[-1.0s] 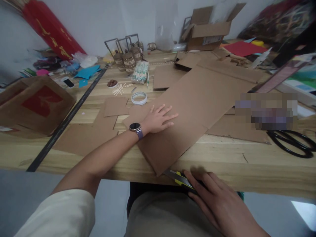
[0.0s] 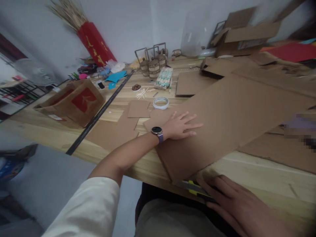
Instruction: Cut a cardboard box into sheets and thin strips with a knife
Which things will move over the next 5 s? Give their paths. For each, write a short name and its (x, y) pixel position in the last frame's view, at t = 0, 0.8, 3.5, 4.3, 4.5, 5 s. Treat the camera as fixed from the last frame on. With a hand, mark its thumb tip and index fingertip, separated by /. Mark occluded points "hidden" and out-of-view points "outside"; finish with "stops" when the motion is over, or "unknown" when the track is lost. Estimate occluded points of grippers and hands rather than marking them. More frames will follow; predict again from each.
yellow and black utility knife: (196, 188) (223, 193) (309, 177) (309, 177) (309, 177) (280, 196)
large plain cardboard sheet: (217, 122) (217, 122) (188, 118) (184, 128) (180, 137) (178, 145)
left hand: (194, 133)/(200, 124) (192, 130)/(195, 120) (160, 94)/(160, 101) (157, 99)/(156, 106) (159, 104)/(155, 111) (158, 106)/(156, 112)
right hand: (208, 197)/(194, 180) (225, 202)/(208, 181) unknown

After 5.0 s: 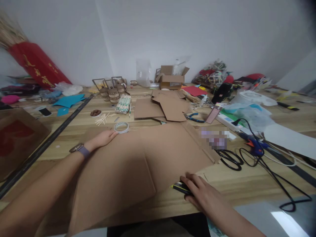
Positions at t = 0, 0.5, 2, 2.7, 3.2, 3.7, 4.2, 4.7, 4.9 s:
yellow and black utility knife: (183, 188) (221, 199) (152, 149) (146, 144) (146, 146) (145, 149) (145, 152) (163, 170) (176, 183)
large plain cardboard sheet: (138, 168) (145, 172) (141, 176) stops
left hand: (119, 133)/(118, 137) (123, 138)/(123, 141) (146, 148)/(146, 143) (146, 147)/(147, 140) stops
right hand: (190, 193)/(180, 180) (236, 212)/(214, 189) (156, 145)/(157, 147) (152, 147)/(154, 145) unknown

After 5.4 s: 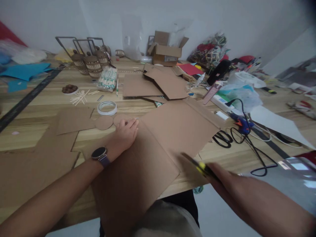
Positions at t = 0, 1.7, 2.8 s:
yellow and black utility knife: hidden (212, 184) (155, 135)

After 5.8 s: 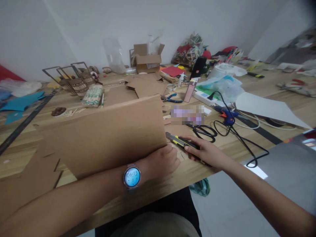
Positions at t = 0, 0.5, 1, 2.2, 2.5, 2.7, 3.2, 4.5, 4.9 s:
yellow and black utility knife: (183, 145) (178, 159) (178, 163) (184, 151) (185, 157) (184, 155) (184, 156) (186, 149) (183, 150)
large plain cardboard sheet: (109, 138) (120, 141) (130, 150) (136, 144) (136, 144) (136, 144) (137, 143) (141, 141) (141, 142)
left hand: (174, 163)/(170, 164) (150, 149)/(155, 136) (133, 156)/(139, 143) (123, 162)/(132, 149) (123, 161)/(132, 149) (124, 162)/(133, 149) (128, 161)/(135, 148) (130, 145)/(135, 134) (129, 145)/(134, 134)
right hand: (182, 148)/(178, 141) (182, 162)/(169, 155) (180, 168)/(171, 156) (187, 155)/(181, 145) (187, 160)/(183, 149) (185, 159)/(182, 149) (186, 162)/(183, 151) (187, 153)/(185, 144) (186, 157)/(184, 148)

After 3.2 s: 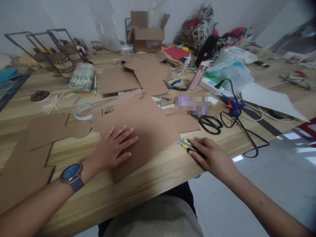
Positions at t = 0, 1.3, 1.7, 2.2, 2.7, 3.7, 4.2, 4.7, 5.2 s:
yellow and black utility knife: (190, 147) (192, 140) (189, 142) (184, 153) (173, 162) (181, 169) (190, 156) (210, 139) (187, 149)
large plain cardboard sheet: (139, 134) (144, 131) (145, 133) (145, 133) (145, 133) (146, 135) (145, 136) (148, 136) (151, 127)
left hand: (130, 153)/(138, 139) (132, 136)/(137, 124) (131, 136)/(135, 124) (132, 136)/(135, 123) (132, 135)/(135, 123) (130, 110)/(125, 110) (126, 112)/(122, 116) (123, 103)/(122, 114) (124, 99)/(123, 110)
right hand: (193, 153)/(188, 142) (194, 145)/(190, 135) (192, 149)/(189, 139) (186, 157)/(182, 145) (176, 170)/(174, 155) (186, 176)/(182, 160) (177, 149)/(177, 146) (202, 139)/(202, 135) (188, 154)/(185, 144)

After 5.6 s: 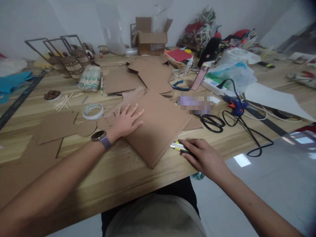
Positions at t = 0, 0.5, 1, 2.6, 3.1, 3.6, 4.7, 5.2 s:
yellow and black utility knife: (181, 147) (177, 158) (171, 163) (175, 108) (211, 59) (129, 39) (156, 137) (87, 129)
large plain cardboard sheet: (154, 126) (154, 127) (154, 127) hidden (60, 159) hidden (130, 139) (130, 139)
cardboard piece with green Face print: hidden hidden hidden (155, 130) (163, 105) (138, 18) (135, 53) (135, 53)
small cardboard rectangle: (58, 126) (58, 126) (58, 126) (58, 126) (58, 126) (58, 126) (61, 123) (33, 116)
right hand: (183, 152)/(179, 141) (182, 162)/(178, 150) (175, 171)/(172, 158) (173, 119)/(179, 112) (200, 72)/(191, 78) (127, 46)/(130, 40) (155, 141)/(153, 134) (76, 129)/(79, 132)

